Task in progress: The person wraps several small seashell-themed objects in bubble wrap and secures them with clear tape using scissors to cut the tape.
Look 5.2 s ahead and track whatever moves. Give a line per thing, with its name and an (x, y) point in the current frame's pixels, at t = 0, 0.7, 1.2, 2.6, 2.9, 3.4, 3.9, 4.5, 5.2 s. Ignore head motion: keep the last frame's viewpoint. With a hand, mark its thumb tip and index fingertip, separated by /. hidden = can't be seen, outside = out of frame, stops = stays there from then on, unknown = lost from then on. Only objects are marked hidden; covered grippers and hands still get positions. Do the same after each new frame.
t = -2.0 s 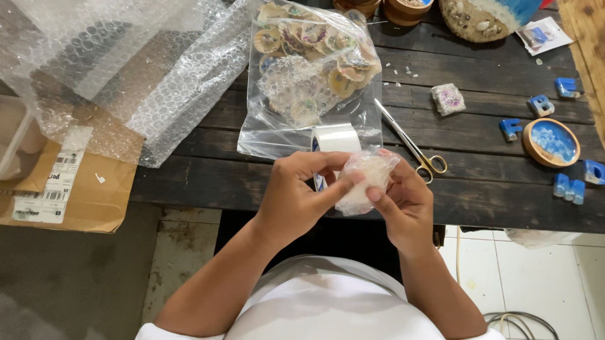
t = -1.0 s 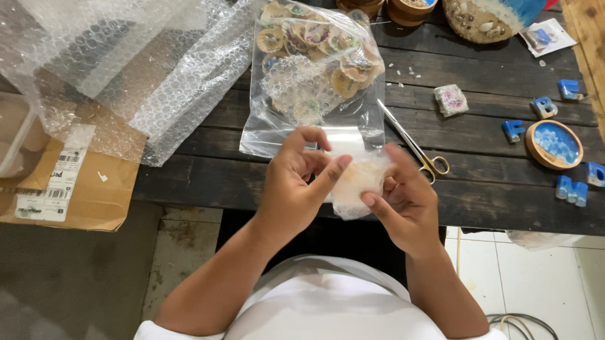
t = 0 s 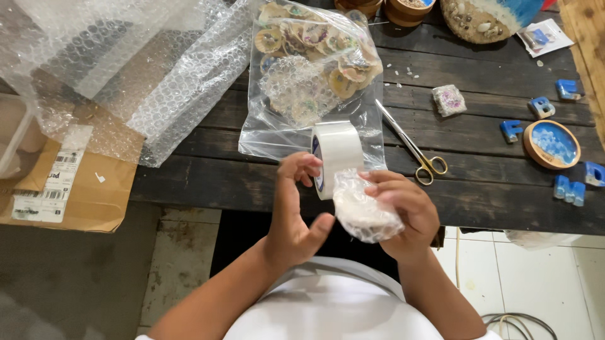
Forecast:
bubble-wrapped seashell: (365, 209) (419, 191) (405, 189) (350, 156) (350, 169) (350, 183) (317, 177) (314, 189) (347, 231)
roll of clear tape: (337, 159) (356, 130) (360, 128) (357, 124) (357, 124) (357, 124) (357, 124) (455, 150) (388, 159)
left hand: (333, 218)/(311, 155) (357, 168)/(354, 157) (362, 174)/(372, 140) (346, 182)/(347, 157) (336, 185)/(343, 166) (347, 192)/(347, 148) (314, 181)/(310, 152) (306, 194)/(318, 177) (342, 229)/(354, 223)
right hand: (367, 227)/(378, 199) (414, 210)/(425, 209) (405, 204)/(412, 202) (346, 186)/(351, 178) (354, 176)/(388, 158) (360, 181)/(359, 155) (348, 177)/(348, 141) (476, 208)/(495, 159) (430, 158)/(398, 151)

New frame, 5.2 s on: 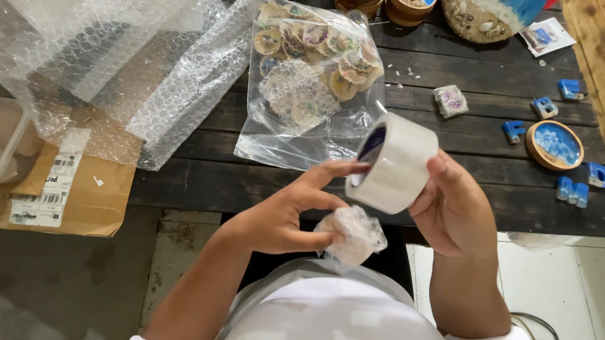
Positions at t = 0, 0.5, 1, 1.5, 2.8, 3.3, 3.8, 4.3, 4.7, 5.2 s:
bubble-wrapped seashell: (351, 237) (368, 242) (341, 224) (324, 178) (354, 217) (330, 185) (332, 163) (327, 167) stops
roll of clear tape: (392, 163) (361, 178) (352, 170) (346, 160) (346, 162) (361, 177) (357, 170) (353, 176) stops
left hand: (345, 235)/(358, 228) (356, 237)/(372, 226) (331, 222)/(346, 212) (312, 167)/(337, 157) (346, 215)/(359, 209) (327, 183)/(345, 177) (334, 160)/(351, 158) (330, 165)/(347, 166) stops
right hand: (435, 162)/(402, 155) (388, 140)/(387, 151) (350, 195)/(347, 151) (354, 192)/(352, 166) (348, 184)/(336, 148) (356, 169)/(352, 174) (366, 168)/(353, 168) (368, 168)/(353, 171) (369, 173)/(350, 166) (366, 180)/(351, 171)

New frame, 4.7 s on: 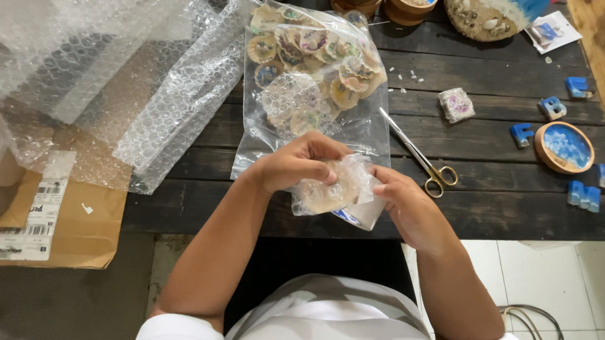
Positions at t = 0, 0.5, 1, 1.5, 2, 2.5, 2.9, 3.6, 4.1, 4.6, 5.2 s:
left hand: (333, 182)/(351, 183) (331, 184)/(349, 185) (333, 187)/(352, 188) (335, 188)/(349, 190) (334, 186)/(346, 189) (332, 184)/(344, 188) (333, 184)/(341, 188) (333, 184)/(345, 188) (332, 183)/(344, 187) (332, 185)/(341, 189) (329, 185)/(340, 191)
right hand: (373, 190)/(353, 183) (371, 197)/(354, 188) (371, 204)/(351, 180) (371, 207)/(356, 181) (368, 211)/(356, 177) (361, 216)/(354, 177) (358, 217)/(350, 178) (357, 216)/(351, 176) (367, 217)/(352, 177) (364, 208)/(351, 178) (367, 205)/(351, 177)

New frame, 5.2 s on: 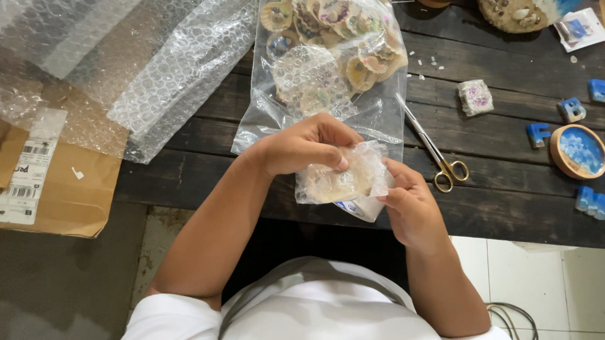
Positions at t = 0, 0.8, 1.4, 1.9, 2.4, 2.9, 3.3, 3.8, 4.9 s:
bubble-wrapped seashell: (341, 174) (337, 173) (336, 174) (339, 173) (338, 174) (333, 173) (334, 172) (351, 204) (363, 223)
roll of clear tape: (361, 190) (359, 191) (357, 192) (358, 192) (358, 192) (355, 193) (352, 192) (370, 185) (367, 178)
left hand: (343, 168)/(354, 175) (342, 168)/(348, 176) (342, 168)/(343, 176) (345, 167)/(348, 177) (341, 167)/(346, 175) (344, 163)/(316, 159) (344, 163)/(324, 166) (355, 206)/(371, 195) (354, 215)/(364, 201)
right hand: (378, 193)/(363, 163) (393, 174)/(364, 176) (358, 209)/(353, 176) (371, 211)/(363, 164) (369, 212)/(360, 171) (373, 201)/(361, 205) (371, 196)/(367, 198) (392, 203)/(399, 189) (397, 199)/(400, 181)

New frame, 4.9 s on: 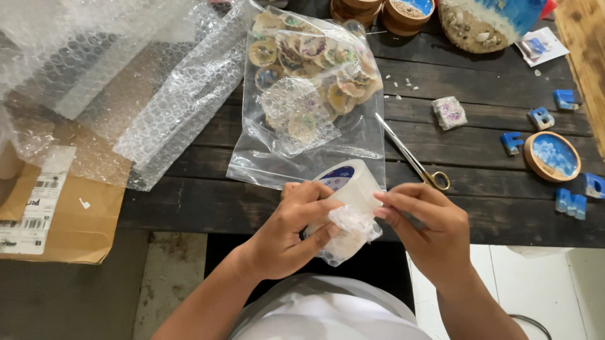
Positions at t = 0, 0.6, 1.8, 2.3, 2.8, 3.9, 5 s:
bubble-wrapped seashell: (346, 235) (351, 236) (311, 234) (315, 250) (319, 250) (341, 172) (335, 178)
roll of clear tape: (348, 194) (345, 192) (350, 216) (365, 248) (368, 244) (385, 233) (350, 226)
left hand: (337, 228)/(346, 215) (338, 227)/(349, 216) (313, 223)/(326, 224) (317, 240)/(339, 234) (320, 237)/(342, 230) (320, 177)/(338, 161) (324, 178)/(333, 170)
right hand: (378, 211)/(378, 194) (387, 194)/(385, 193) (403, 195)/(389, 194) (391, 240)/(380, 236) (394, 237)/(390, 232) (425, 190)/(424, 187) (341, 162)/(348, 157)

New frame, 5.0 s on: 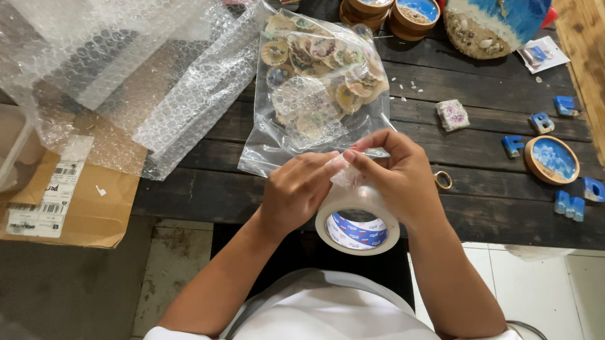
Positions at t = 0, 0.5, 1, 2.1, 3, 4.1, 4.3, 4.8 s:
bubble-wrapped seashell: (345, 172) (338, 160) (335, 162) (334, 158) (331, 146) (327, 148) (332, 154) (327, 152)
roll of clear tape: (358, 218) (356, 204) (360, 200) (362, 209) (368, 201) (375, 201) stops
left hand: (335, 172)/(345, 163) (325, 164)/(333, 157) (326, 167)/(330, 157) (325, 160)/(333, 146) (328, 150)/(328, 137) (314, 142)/(321, 125) (310, 138)/(326, 133) (308, 131)/(316, 130)
right hand: (351, 157)/(358, 152) (352, 165)/(356, 137) (367, 200)/(344, 141) (357, 192)/(344, 150) (350, 201)/(345, 157) (356, 199)/(357, 188) (366, 205)/(367, 200) (365, 209)/(372, 192)

